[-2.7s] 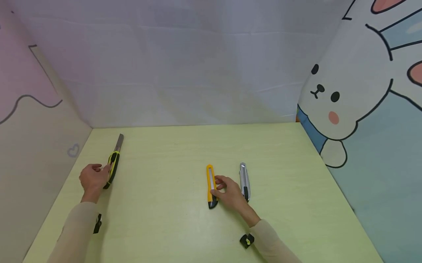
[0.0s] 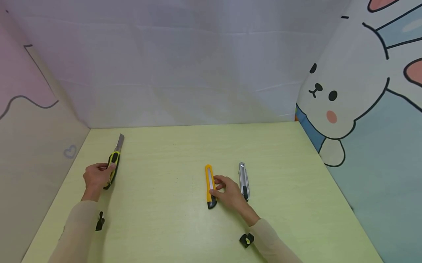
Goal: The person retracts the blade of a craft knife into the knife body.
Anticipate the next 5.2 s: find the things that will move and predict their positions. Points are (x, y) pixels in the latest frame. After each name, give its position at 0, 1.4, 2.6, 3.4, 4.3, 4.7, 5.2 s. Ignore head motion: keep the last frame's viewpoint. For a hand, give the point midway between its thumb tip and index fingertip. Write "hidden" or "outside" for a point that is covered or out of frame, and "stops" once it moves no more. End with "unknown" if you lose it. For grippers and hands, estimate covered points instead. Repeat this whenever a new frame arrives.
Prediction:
black and neon yellow craft knife: (114, 162) (116, 163) (136, 164) (150, 169) (162, 171) (167, 174) (175, 178)
left hand: (108, 166) (112, 164) (132, 164) (146, 167) (158, 170) (163, 173) (171, 176)
right hand: (211, 185) (213, 178) (210, 170) (206, 170) (202, 166) (199, 166) (196, 168)

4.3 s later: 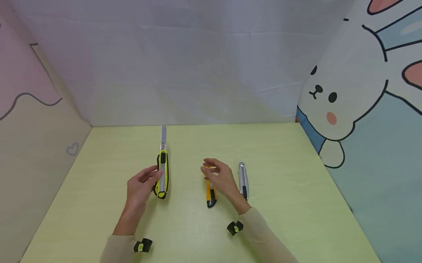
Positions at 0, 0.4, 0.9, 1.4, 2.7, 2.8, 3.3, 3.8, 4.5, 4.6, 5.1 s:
black and neon yellow craft knife: (162, 169) (167, 172) (174, 176) (181, 179) (193, 182) stops
left hand: (158, 168) (163, 171) (171, 175) (178, 177) (190, 180) stops
right hand: (201, 165) (199, 165) (195, 166) (193, 166) stops

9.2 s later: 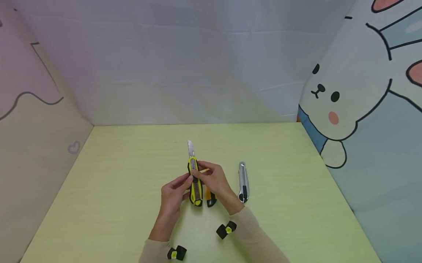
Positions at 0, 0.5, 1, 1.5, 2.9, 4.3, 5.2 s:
black and neon yellow craft knife: (195, 178) (195, 177) (194, 175) (194, 175) (193, 175) (192, 175) (186, 175)
left hand: (190, 175) (190, 175) (190, 173) (190, 173) (188, 171) (187, 171) (181, 170)

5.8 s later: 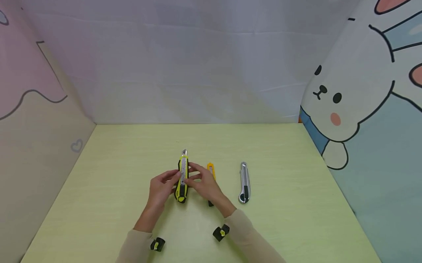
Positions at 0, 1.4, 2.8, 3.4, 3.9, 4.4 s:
black and neon yellow craft knife: (183, 176) (179, 182) stops
left hand: (178, 172) (175, 179) (173, 179) (171, 177) (173, 171) (172, 168)
right hand: (185, 171) (181, 180) (180, 180) (181, 181) (189, 176) (198, 175)

